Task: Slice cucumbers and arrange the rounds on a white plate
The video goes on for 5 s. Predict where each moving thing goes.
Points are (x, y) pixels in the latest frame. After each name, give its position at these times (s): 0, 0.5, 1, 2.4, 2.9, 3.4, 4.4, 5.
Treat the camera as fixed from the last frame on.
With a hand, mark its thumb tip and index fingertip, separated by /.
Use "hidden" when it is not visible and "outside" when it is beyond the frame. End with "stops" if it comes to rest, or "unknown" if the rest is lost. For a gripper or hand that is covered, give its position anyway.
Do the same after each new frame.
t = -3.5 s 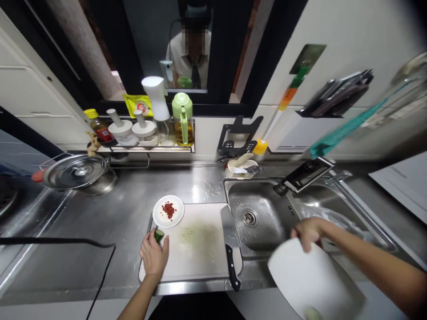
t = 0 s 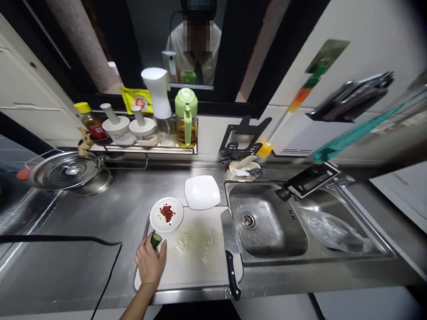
cucumber chunk: (155, 241) (157, 242) (155, 243) (201, 251) stops
black-handled kitchen knife: (230, 245) (230, 245) (230, 245) (208, 249) (208, 249) (212, 264) (212, 264) (211, 260)
left hand: (163, 241)/(151, 233) (164, 242)/(151, 234) (159, 242)/(151, 235) (199, 258)/(202, 250) (200, 258)/(203, 251) (198, 259)/(201, 252) stops

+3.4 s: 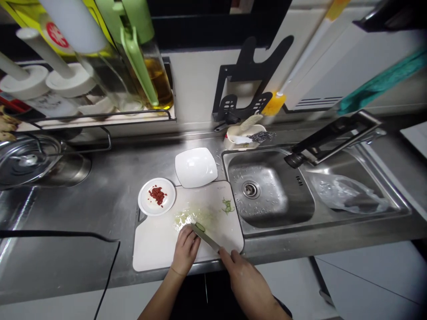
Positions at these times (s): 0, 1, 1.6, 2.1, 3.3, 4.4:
black-handled kitchen knife: (211, 242) (211, 242) (209, 239) (206, 236) (199, 225) (211, 242)
right hand: (242, 268)/(221, 250) (242, 267)/(222, 251) (236, 260)/(219, 251) (229, 256)/(216, 249) (217, 242)/(208, 236) (241, 267)/(223, 256)

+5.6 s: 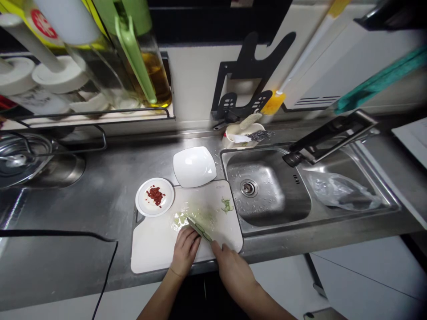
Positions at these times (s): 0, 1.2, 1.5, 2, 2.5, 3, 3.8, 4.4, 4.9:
black-handled kitchen knife: (204, 234) (209, 232) (210, 243) (211, 242) (210, 242) (208, 239) (202, 231) (215, 231) (212, 246)
right hand: (226, 252)/(214, 246) (232, 253)/(221, 244) (237, 265)/(222, 255) (238, 266)/(223, 256) (238, 264)/(221, 255) (232, 258)/(218, 253) (223, 249)/(212, 244) (230, 249)/(221, 245) (237, 268)/(222, 258)

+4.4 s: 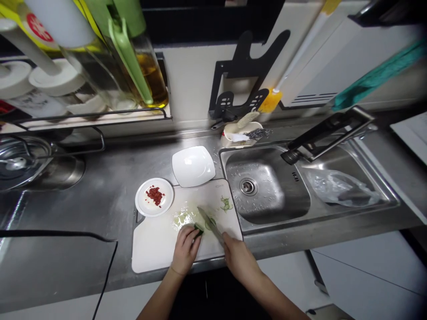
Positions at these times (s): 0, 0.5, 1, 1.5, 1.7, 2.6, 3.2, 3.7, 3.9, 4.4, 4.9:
black-handled kitchen knife: (215, 229) (212, 244) (211, 244) (209, 242) (208, 241) (202, 232) (205, 229) (208, 244) (209, 245) (208, 245) (206, 242)
right hand: (229, 247)/(221, 243) (237, 266)/(222, 256) (238, 266)/(222, 257) (234, 263)/(220, 256) (233, 260)/(219, 256) (222, 249)/(211, 245) (222, 247)/(213, 238) (232, 264)/(218, 254) (235, 269)/(220, 259) (235, 267)/(220, 260) (231, 263)/(218, 257)

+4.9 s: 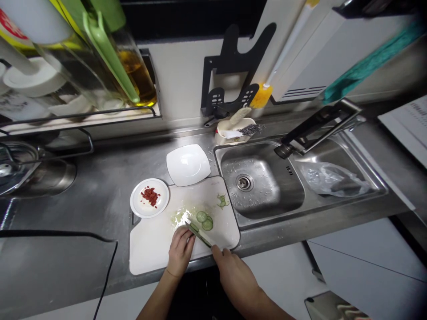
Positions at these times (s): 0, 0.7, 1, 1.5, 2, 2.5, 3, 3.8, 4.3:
black-handled kitchen knife: (204, 239) (201, 235) (199, 232) (197, 230) (210, 225) (209, 230) (213, 236) (208, 242) (206, 243)
right hand: (228, 258)/(215, 253) (221, 251)/(212, 251) (219, 248)/(210, 248) (216, 245)/(207, 242) (225, 242)/(216, 234) (232, 247)/(218, 229) (228, 250)/(219, 243) (232, 264)/(218, 250) (232, 264)/(217, 251)

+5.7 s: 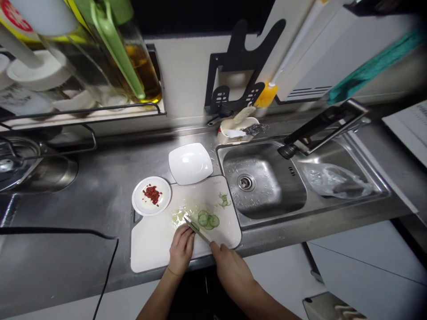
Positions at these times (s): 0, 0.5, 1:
black-handled kitchen knife: (203, 236) (201, 232) (198, 228)
right hand: (224, 253)/(213, 248) (220, 249)/(211, 247) (216, 243)/(207, 243)

